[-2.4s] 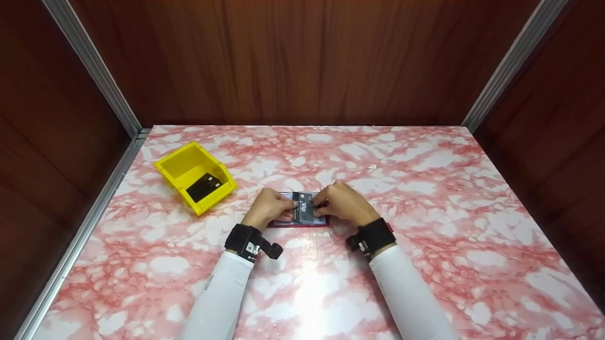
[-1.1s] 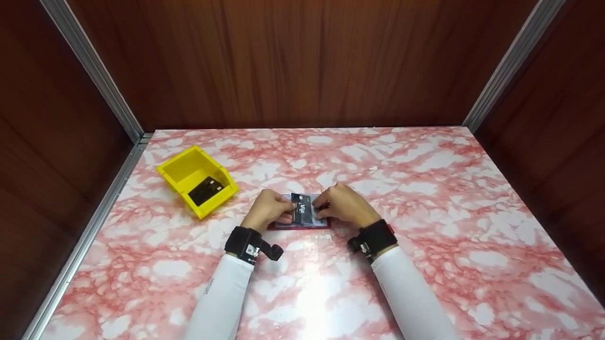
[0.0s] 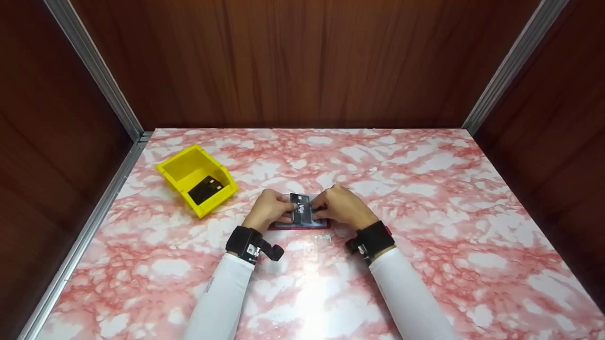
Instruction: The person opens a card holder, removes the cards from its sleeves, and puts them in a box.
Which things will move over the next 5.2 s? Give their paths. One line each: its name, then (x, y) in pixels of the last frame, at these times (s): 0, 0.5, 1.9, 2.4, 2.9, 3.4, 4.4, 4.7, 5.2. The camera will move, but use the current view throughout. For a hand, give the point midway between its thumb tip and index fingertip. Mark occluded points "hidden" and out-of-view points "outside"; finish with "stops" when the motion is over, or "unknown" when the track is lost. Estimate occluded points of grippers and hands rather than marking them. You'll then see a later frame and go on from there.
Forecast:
black VIP card: (301, 209) (299, 208) (284, 199) (263, 188) (237, 179) (216, 175) (208, 174) (212, 179) (215, 183)
left hand: (300, 203) (299, 202) (284, 192) (261, 180) (234, 170) (214, 166) (208, 165) (208, 173) (208, 177)

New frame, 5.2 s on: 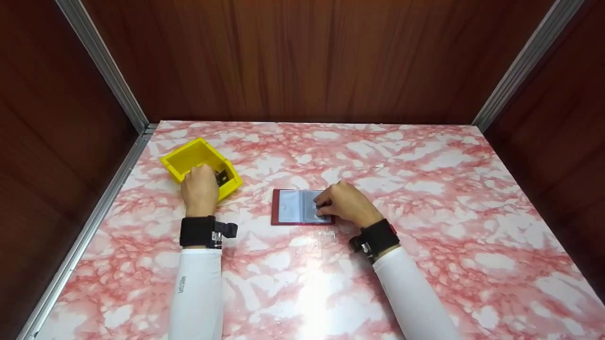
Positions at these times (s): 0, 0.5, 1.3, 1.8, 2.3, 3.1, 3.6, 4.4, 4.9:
black VIP card: (219, 177) (222, 177) (219, 177) (214, 180) (209, 182) stops
left hand: (212, 170) (214, 172) (211, 170) (243, 167) (288, 196) (294, 205) (294, 206) (294, 206) (289, 203)

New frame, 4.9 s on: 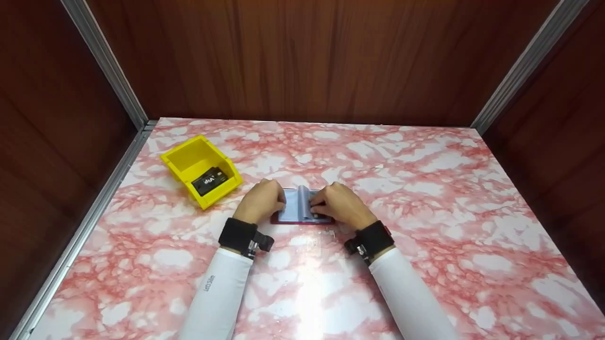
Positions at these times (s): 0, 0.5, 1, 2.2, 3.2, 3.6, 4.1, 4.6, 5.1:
left hand: (289, 202) (286, 202) (282, 197) (281, 198) (309, 201) (306, 201) stops
right hand: (314, 206) (310, 203) (301, 200) (292, 201) (326, 205) stops

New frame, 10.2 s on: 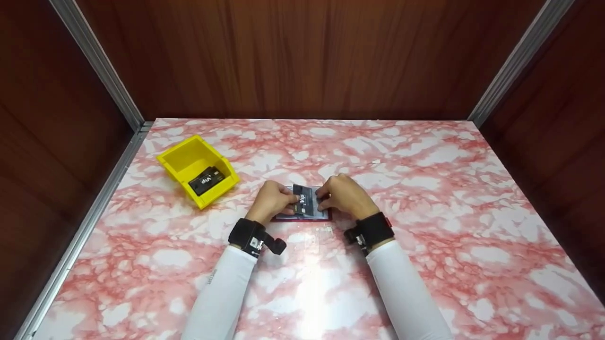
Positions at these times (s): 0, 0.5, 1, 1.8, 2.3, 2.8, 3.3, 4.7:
black VIP card: (302, 201) (302, 199) (300, 198) (294, 196) (294, 192) (284, 181) (249, 159) (216, 169)
left hand: (302, 196) (301, 194) (300, 193) (294, 191) (293, 187) (285, 173) (247, 150) (212, 161)

